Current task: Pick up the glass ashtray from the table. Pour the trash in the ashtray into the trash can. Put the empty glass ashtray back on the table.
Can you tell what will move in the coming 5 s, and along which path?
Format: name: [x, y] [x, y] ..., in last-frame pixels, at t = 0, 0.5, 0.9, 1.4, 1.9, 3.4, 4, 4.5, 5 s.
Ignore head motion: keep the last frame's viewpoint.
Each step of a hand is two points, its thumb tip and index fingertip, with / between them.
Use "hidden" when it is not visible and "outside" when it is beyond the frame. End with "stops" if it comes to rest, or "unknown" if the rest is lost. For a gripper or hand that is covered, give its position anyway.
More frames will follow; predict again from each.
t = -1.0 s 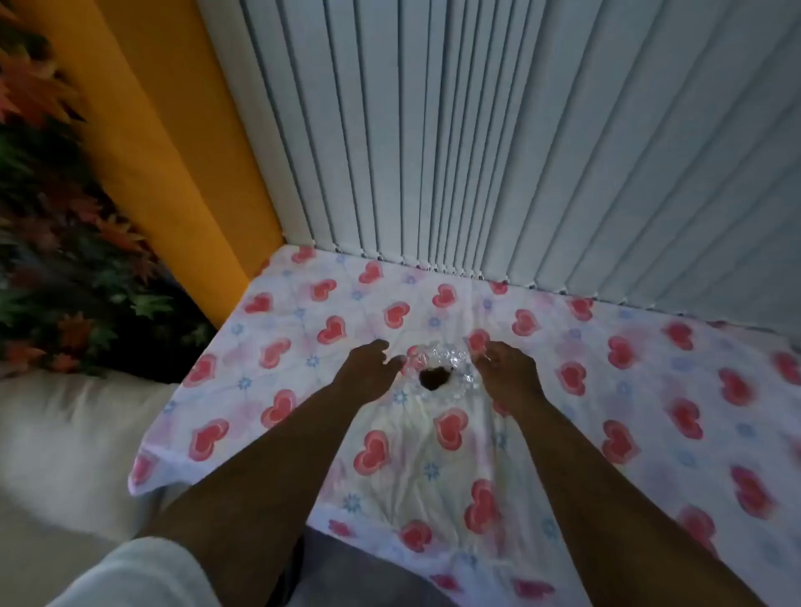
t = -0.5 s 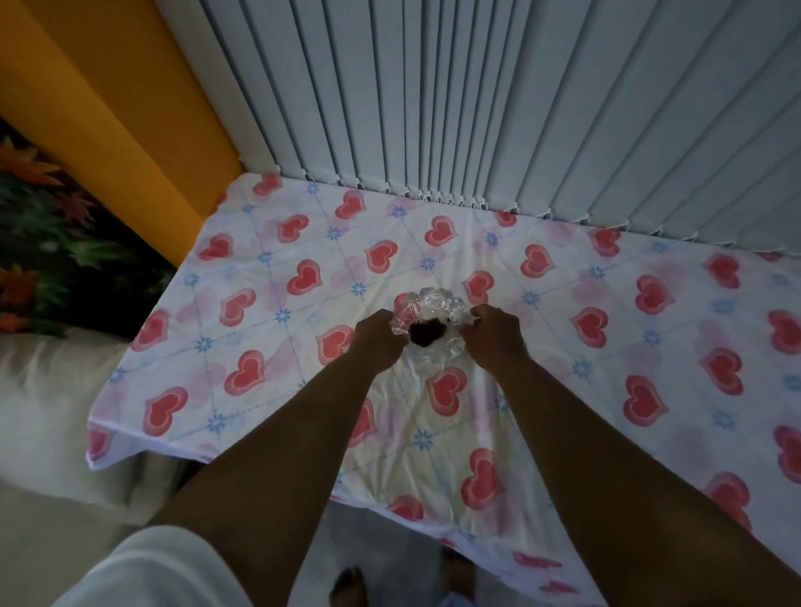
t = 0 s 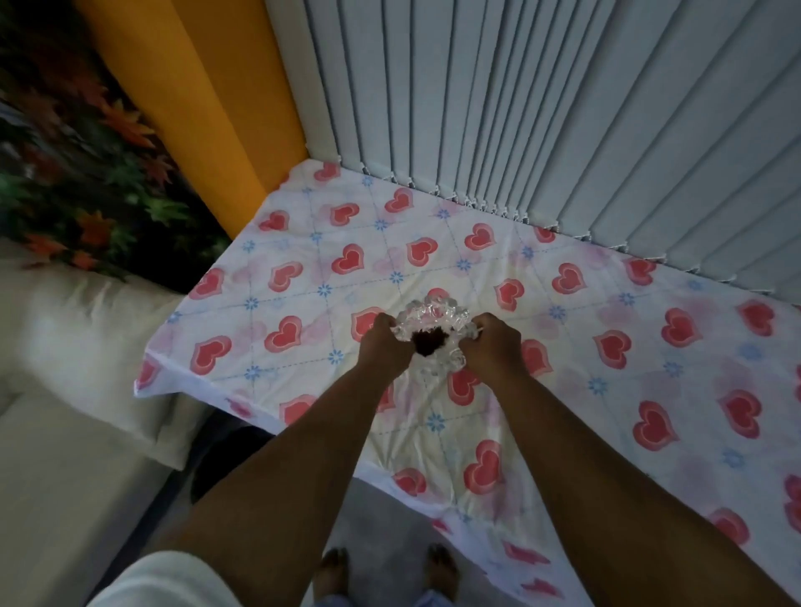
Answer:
clear glass ashtray: [433, 333] [262, 442] [167, 535] [223, 511] [239, 489] [232, 508] [234, 497] [240, 488] [235, 490]
dark brown clump of trash: [428, 342] [256, 454] [163, 545] [221, 516] [240, 493] hidden hidden hidden hidden
left hand: [412, 349]/[395, 329] [242, 457]/[221, 432] [136, 559]/[124, 541] [204, 532]/[194, 511] [226, 502]/[216, 490] [209, 508]/[189, 502] [207, 506]/[188, 502] [253, 515]/[210, 485] [248, 509]/[209, 484]
right hand: [467, 339]/[470, 327] [296, 431]/[298, 406] [198, 522]/[197, 511] [243, 499]/[237, 483] [250, 461]/[252, 467] [238, 525]/[220, 496] [234, 514]/[232, 482] [251, 460]/[237, 485] [243, 518]/[242, 461]

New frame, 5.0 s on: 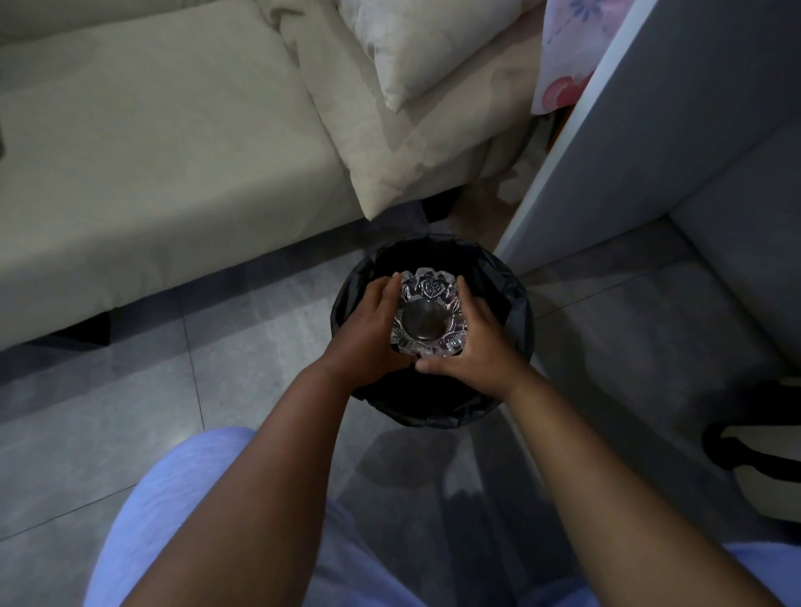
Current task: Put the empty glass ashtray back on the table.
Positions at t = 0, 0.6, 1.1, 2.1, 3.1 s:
clear glass ashtray: [428, 313] [438, 311] [628, 166] hidden hidden
left hand: [423, 358]/[396, 271] [440, 361]/[402, 268] [760, 350]/[467, 82] unknown
right hand: [415, 366]/[460, 280] [430, 368]/[480, 266] [637, 372]/[710, 98] unknown

